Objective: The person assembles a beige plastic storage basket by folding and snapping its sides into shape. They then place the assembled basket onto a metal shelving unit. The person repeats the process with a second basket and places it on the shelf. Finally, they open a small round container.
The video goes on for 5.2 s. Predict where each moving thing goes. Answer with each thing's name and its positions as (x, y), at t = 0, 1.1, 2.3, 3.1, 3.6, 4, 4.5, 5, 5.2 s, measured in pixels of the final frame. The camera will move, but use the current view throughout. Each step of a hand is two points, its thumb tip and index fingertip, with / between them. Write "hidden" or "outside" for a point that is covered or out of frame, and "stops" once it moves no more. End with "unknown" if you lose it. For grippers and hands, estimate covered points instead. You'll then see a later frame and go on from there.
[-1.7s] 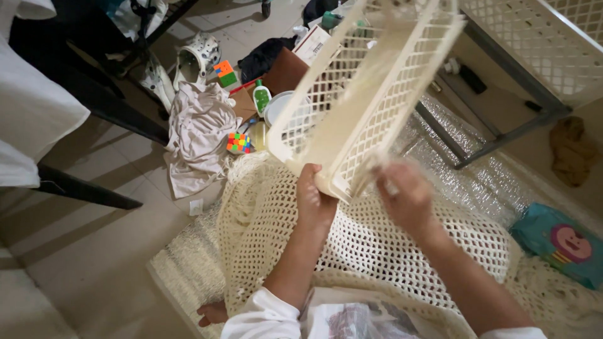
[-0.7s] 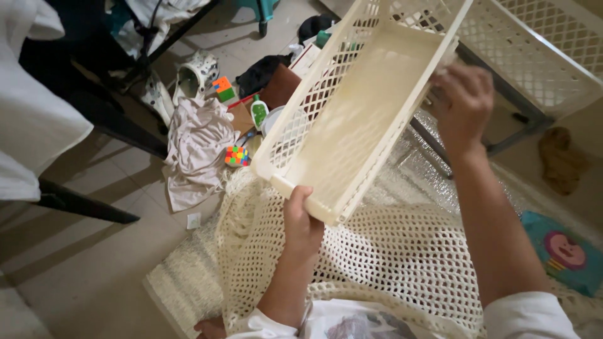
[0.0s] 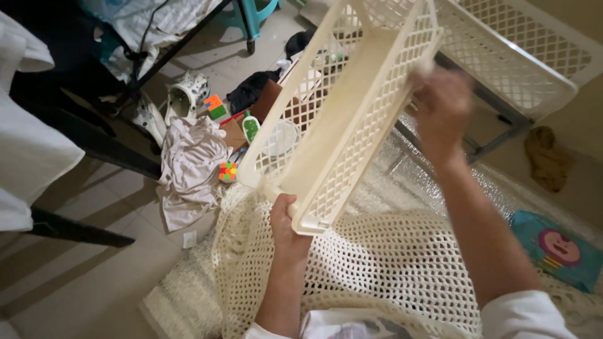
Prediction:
beige plastic lattice basket: (344, 113) (309, 109) (422, 113) (437, 115) (405, 148) (409, 131) (407, 161) (383, 168) (377, 163)
crumpled wet wipe: (421, 72) (337, 174) hidden hidden hidden (451, 161) hidden hidden hidden
left hand: (292, 197)/(301, 182) (283, 189)/(290, 172) (319, 197)/(317, 181) (324, 201)/(321, 180) (310, 186)/(299, 168) (283, 182)/(287, 168) (312, 181)/(300, 161) stops
right hand: (425, 87)/(417, 88) (335, 175)/(331, 174) (377, 154)/(373, 146) (388, 145)/(381, 140) (455, 182)/(458, 169) (480, 170)/(467, 160) (317, 195)/(314, 187) (379, 172)/(380, 172) (338, 205)/(333, 202)

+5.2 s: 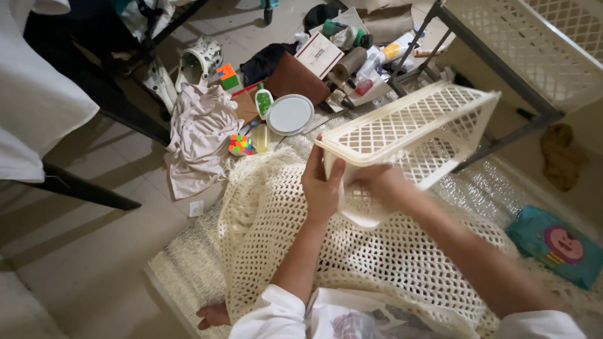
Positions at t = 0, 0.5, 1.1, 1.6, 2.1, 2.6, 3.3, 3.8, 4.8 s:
beige plastic lattice basket: (407, 146) (374, 126) (338, 105) (411, 103) (385, 129) (384, 97) outside outside (574, 227)
gray metal shelving rack with top basket: (495, 66) (495, 66) (495, 66) (495, 66) (495, 66) (495, 66) (495, 66) (503, 65) (509, 63)
crumpled wet wipe: hidden (353, 195) hidden hidden hidden hidden (363, 124) stops
left hand: (341, 161)/(321, 137) (312, 159)/(285, 138) (280, 161)/(247, 153) (330, 160)/(335, 142) (346, 147)/(338, 140) (378, 149)/(359, 135) (480, 183)/(479, 162) (522, 148)/(518, 132) (497, 104)/(487, 104)
right hand: (358, 186)/(353, 183) (368, 197)/(360, 190) (383, 147)/(366, 143) (430, 168)/(427, 146) (468, 158)/(427, 143) (440, 185)/(444, 165) outside outside outside

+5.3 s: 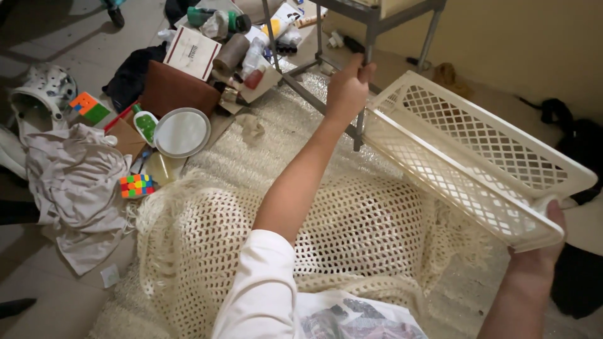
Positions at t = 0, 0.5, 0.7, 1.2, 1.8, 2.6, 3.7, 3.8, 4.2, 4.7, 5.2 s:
beige plastic lattice basket: (476, 162) (509, 157) (547, 163) (421, 85) (208, 74) (213, 78) (235, 94) (236, 95) (247, 99) (267, 109) (278, 122)
gray metal shelving rack with top basket: (353, 33) (353, 29) (375, 40) (343, 72) (343, 72) (343, 72) (388, 52) (395, 58) (430, 85) (463, 107) (452, 97)
left hand: (373, 65)/(365, 67) (393, 83)/(391, 81) (415, 110)/(412, 104) (395, 226)/(354, 149) (245, 169)/(215, 146) (232, 172)/(207, 155) (225, 176)/(212, 157) (224, 177)/(212, 159) (225, 178)/(215, 160) (233, 178)/(226, 160) (233, 180)/(232, 162)
right hand: (555, 203)/(540, 182) (583, 228)/(571, 213) (582, 240)/(571, 224) (452, 177)/(441, 154) (274, 159)/(277, 137) (287, 153)/(295, 139) (436, 63)/(428, 63) (447, 69)/(441, 66) (489, 85)/(480, 80) (547, 98)/(539, 93) (384, 124)/(385, 116)

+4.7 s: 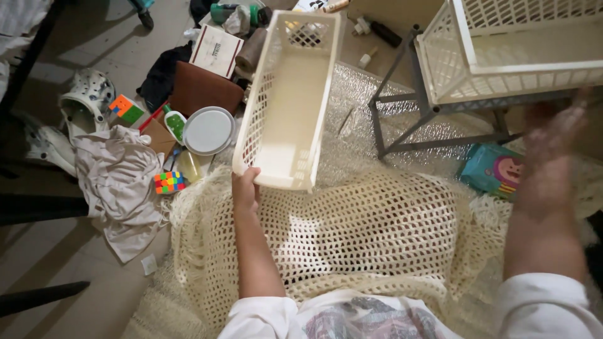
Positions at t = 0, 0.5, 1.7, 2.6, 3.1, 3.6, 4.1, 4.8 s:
beige plastic lattice basket: (290, 102) (301, 114) (330, 153) (269, 120) (258, 108) (254, 143) (258, 166) (416, 119)
gray metal shelving rack with top basket: (499, 94) (485, 85) (500, 78) (459, 75) (467, 85) (515, 117) stops
left hand: (258, 171)/(251, 153) (258, 172)/(257, 155) (259, 163)/(264, 153) (212, 169)/(205, 154) (207, 164)/(207, 152) (193, 182)/(197, 170) (185, 199)/(190, 177) (303, 192)/(292, 145)
right hand: (599, 82)/(589, 76) (411, 114)/(413, 106) (438, 101)/(438, 111) (360, 100)/(359, 114) (347, 128)/(371, 106) (341, 149)/(351, 137) (306, 171)/(317, 154) (445, 163)/(438, 154)

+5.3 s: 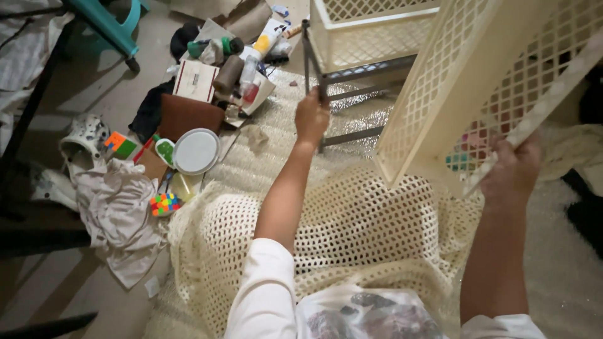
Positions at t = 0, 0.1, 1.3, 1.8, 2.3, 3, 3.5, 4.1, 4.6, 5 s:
beige plastic lattice basket: (481, 89) (485, 87) (456, 140) (447, 130) (429, 153) (421, 138) (425, 119) (424, 120) (363, 127) (350, 125)
gray metal shelving rack with top basket: (372, 66) (363, 64) (303, 71) (267, 51) (261, 63) (272, 63) (289, 57) (349, 69) (362, 101) (349, 97)
left hand: (326, 102)/(324, 93) (296, 90)/(296, 82) (384, 148)/(369, 129) (335, 87)/(329, 78) (289, 73)/(283, 61) (322, 99)/(329, 105) (338, 90)/(339, 95) (407, 126)/(402, 123) (408, 147)/(408, 143) (340, 140)/(345, 129)
right hand: (496, 140)/(516, 112) (501, 139)/(524, 112) (499, 146)/(497, 135) (504, 129)/(497, 115) (475, 135)/(465, 110) (435, 112)/(434, 73) (436, 146)/(424, 135) (475, 126)/(464, 125) (420, 150)/(417, 143) (443, 123)/(438, 140)

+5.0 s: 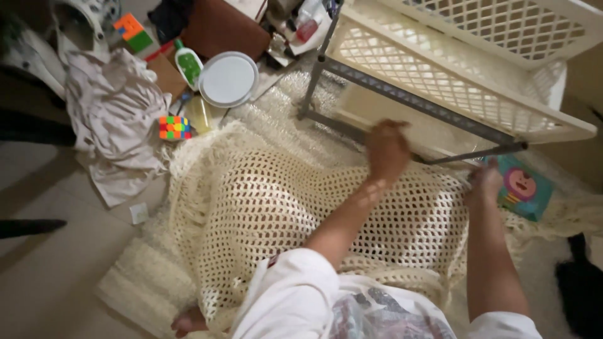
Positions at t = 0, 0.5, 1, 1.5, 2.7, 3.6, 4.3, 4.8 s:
beige plastic lattice basket: (415, 124) (398, 98) (479, 63) (555, 67) (476, 11) (470, 21) (480, 19) (484, 32)
gray metal shelving rack with top basket: (429, 94) (428, 64) (528, 30) (595, 45) outside outside outside outside
left hand: (396, 137)/(407, 127) (323, 73)/(299, 46) (408, 23)/outside (485, 27)/outside (389, 72)/(389, 55) (381, 133)/(377, 112) (379, 84)/(373, 69) (358, 73)/(364, 74)
right hand: (496, 153)/(478, 166) (526, 124)/(512, 108) outside outside (527, 49)/(568, 39) (497, 62)/(492, 58) outside outside

